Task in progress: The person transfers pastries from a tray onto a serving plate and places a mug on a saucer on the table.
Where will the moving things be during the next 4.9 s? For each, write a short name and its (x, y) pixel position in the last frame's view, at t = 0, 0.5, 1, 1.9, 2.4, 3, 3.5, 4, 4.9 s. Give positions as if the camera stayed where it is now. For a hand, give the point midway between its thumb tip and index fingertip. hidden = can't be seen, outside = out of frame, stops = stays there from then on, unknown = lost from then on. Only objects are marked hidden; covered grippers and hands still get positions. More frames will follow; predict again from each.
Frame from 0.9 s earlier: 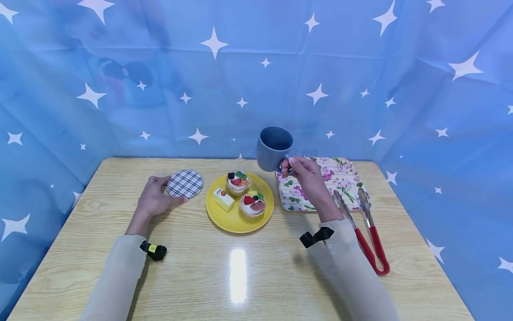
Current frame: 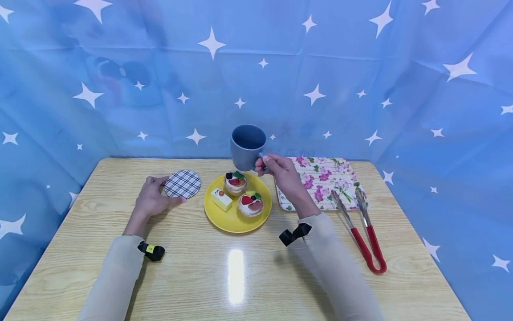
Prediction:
blue mug: (248, 147) (232, 148) (218, 150) (197, 154) (189, 158) (182, 164) (179, 168) stops
right hand: (266, 161) (251, 163) (236, 165) (212, 167) (202, 172) (193, 177) (189, 180) (186, 184) (185, 193)

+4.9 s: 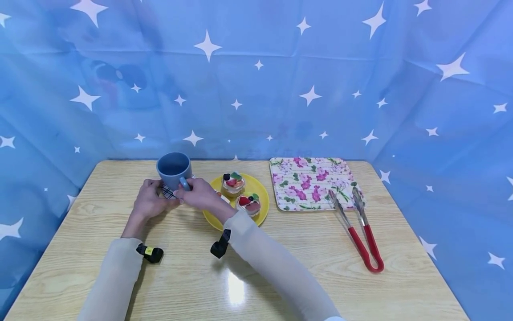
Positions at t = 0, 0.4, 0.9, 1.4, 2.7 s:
right hand: (183, 195) (183, 196) (191, 189) (207, 186) unknown

